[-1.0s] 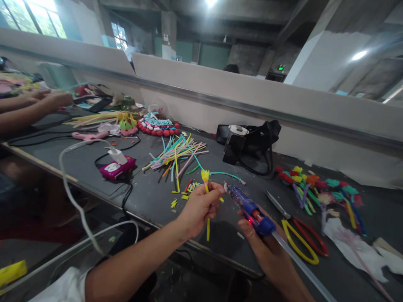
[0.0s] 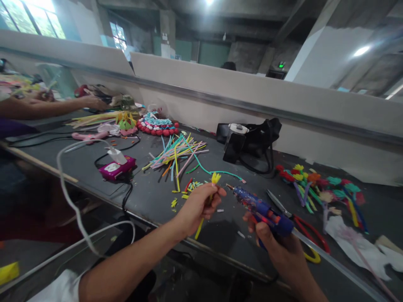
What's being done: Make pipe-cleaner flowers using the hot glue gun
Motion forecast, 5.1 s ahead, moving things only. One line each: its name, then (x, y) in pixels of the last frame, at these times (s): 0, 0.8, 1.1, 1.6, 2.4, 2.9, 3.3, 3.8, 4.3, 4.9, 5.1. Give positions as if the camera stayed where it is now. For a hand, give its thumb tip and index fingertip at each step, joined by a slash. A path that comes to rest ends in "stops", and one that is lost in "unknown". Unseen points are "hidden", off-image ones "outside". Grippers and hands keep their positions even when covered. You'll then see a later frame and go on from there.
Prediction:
blue hot glue gun: (267, 216) (264, 218) (264, 218) (265, 218) (262, 215) (248, 212) (253, 216) stops
yellow pipe-cleaner flower: (215, 180) (224, 184) (224, 184) (224, 183) (221, 180) (224, 183) (238, 197) (242, 202) (240, 202) (230, 187) (221, 177)
left hand: (219, 188)/(224, 195) (225, 190)/(227, 198) (225, 191)/(228, 198) (224, 190)/(228, 198) (221, 187)/(224, 196) (222, 190)/(228, 198) (236, 202)/(240, 212) (239, 207)/(243, 217) (238, 208)/(240, 221) (229, 193)/(232, 202) (220, 184)/(225, 192)
right hand: (254, 224)/(251, 216) (251, 228)/(251, 228) (249, 227)/(252, 234) (253, 227)/(253, 223) (249, 216)/(256, 210) (250, 219)/(252, 212) (255, 202)/(252, 198) (250, 204)/(249, 205) (249, 205)/(248, 209) (254, 203)/(251, 200) (246, 203)/(243, 203)

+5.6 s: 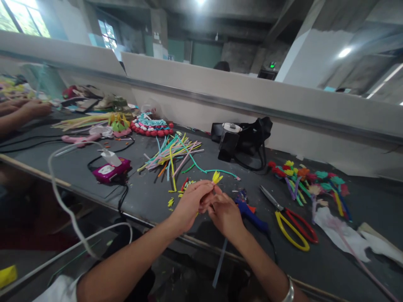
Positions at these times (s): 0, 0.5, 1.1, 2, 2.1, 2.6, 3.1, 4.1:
yellow pipe-cleaner flower: (216, 179) (218, 181) (218, 182) (228, 191) (228, 191) (229, 193) (228, 193) (217, 180)
short yellow pipe-cleaner piece: hidden (221, 197) (225, 196) (231, 194) (231, 194) (232, 195) hidden hidden
left hand: (216, 185)/(217, 194) (221, 187)/(220, 197) (221, 190)/(222, 198) (227, 197)/(226, 209) (227, 197)/(226, 209) (228, 199)/(226, 212) (227, 199)/(227, 211) (216, 188)/(221, 196)
right hand: (210, 206)/(208, 209) (227, 200)/(224, 203) (233, 198)/(231, 201) (237, 195)/(236, 200) (237, 195)/(236, 200) (238, 197)/(238, 202) (239, 196)/(238, 199) (246, 209)/(246, 207)

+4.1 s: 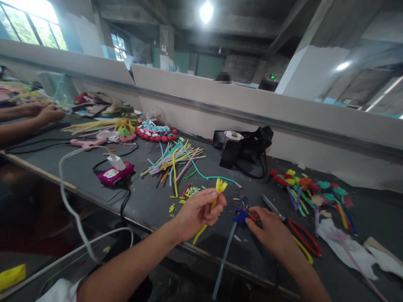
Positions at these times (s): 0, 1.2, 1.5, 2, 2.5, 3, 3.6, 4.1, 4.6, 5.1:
yellow pipe-cleaner flower: (220, 187) (236, 206) (236, 206) (237, 208) (236, 203) (236, 204) (236, 204) (227, 193) (212, 177) (201, 172)
left hand: (218, 194)/(224, 203) (236, 212)/(237, 215) (237, 214)/(238, 217) (238, 215)/(239, 217) (232, 207)/(238, 218) (233, 208)/(236, 221) (234, 209)/(237, 220) (227, 201)/(229, 212) (212, 186)/(218, 193) (202, 178)/(204, 184)
right hand: (248, 218)/(248, 215) (245, 212)/(245, 209) (247, 212)/(246, 212) (246, 211)/(246, 215) (251, 212)/(250, 206) (244, 212)/(244, 208) (248, 213)/(248, 209) (253, 212)/(251, 208) (233, 202)/(230, 202) (202, 203)/(199, 203)

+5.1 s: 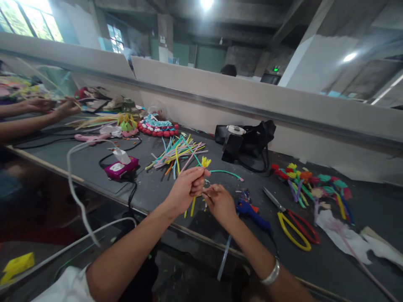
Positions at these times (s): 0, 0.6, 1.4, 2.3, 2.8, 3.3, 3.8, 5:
yellow pipe-cleaner flower: (205, 164) (213, 171) (225, 176) (235, 182) (241, 189) (241, 192) (241, 193) (244, 195)
short yellow pipe-cleaner piece: hidden (217, 188) hidden (244, 191) (245, 192) (245, 193) (245, 195) hidden
left hand: (206, 170)/(208, 176) (215, 176)/(215, 184) (236, 185)/(228, 192) (235, 186)/(236, 198) (240, 192)/(240, 206) (238, 194)/(239, 208) (238, 195)/(237, 209) (240, 200)/(245, 206)
right hand: (205, 195)/(202, 195) (220, 192)/(218, 193) (248, 189)/(246, 192) (252, 194)/(251, 196) (251, 194)/(251, 198) (250, 195)/(250, 200) (249, 196)/(251, 200) (254, 202)/(255, 194)

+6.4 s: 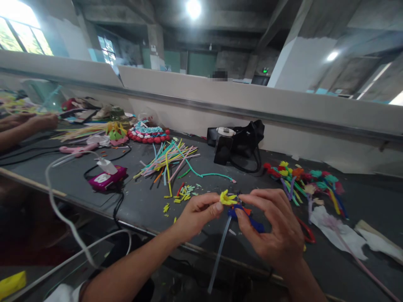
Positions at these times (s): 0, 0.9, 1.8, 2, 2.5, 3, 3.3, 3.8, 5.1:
yellow pipe-cleaner flower: (227, 199) (199, 175) (199, 190) (203, 191) (209, 184) (220, 186) (214, 183) (218, 188) (219, 189)
left hand: (225, 205)/(229, 212) (198, 181)/(198, 186) (195, 194)/(193, 204) (199, 194)/(195, 204) (223, 194)/(221, 200) (234, 202)/(228, 203) (229, 199)/(225, 203) (232, 201)/(227, 205) (220, 194)/(228, 206)
right hand: (242, 210)/(242, 199) (206, 206)/(203, 207) (196, 215)/(189, 215) (210, 203)/(206, 208) (228, 193)/(229, 188) (230, 196)/(227, 196) (231, 198)/(224, 195) (231, 199)/(232, 194) (241, 199)/(240, 201)

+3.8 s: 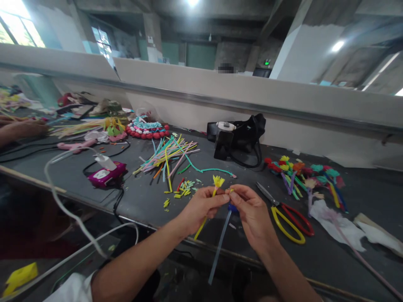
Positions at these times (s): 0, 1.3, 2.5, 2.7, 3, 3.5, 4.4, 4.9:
blue hot glue gun: (234, 207) (234, 207) (234, 207) (234, 207) (234, 207) (234, 207) (240, 207) (264, 206)
yellow pipe-cleaner flower: (218, 183) (219, 184) (229, 195) (229, 194) (228, 194) (226, 190) (203, 173) (204, 175)
left hand: (232, 196)/(227, 200) (219, 189)/(228, 201) (226, 198)/(225, 212) (225, 197)/(225, 211) (225, 197)/(224, 209) (224, 196)/(222, 207) (201, 177)/(205, 187) (202, 179)/(206, 189)
right hand: (231, 194)/(232, 189) (241, 194)/(240, 196) (239, 195)/(240, 199) (239, 196)/(239, 201) (239, 198)/(237, 198) (233, 199)/(228, 197) (244, 213)/(243, 204) (269, 197)/(262, 196)

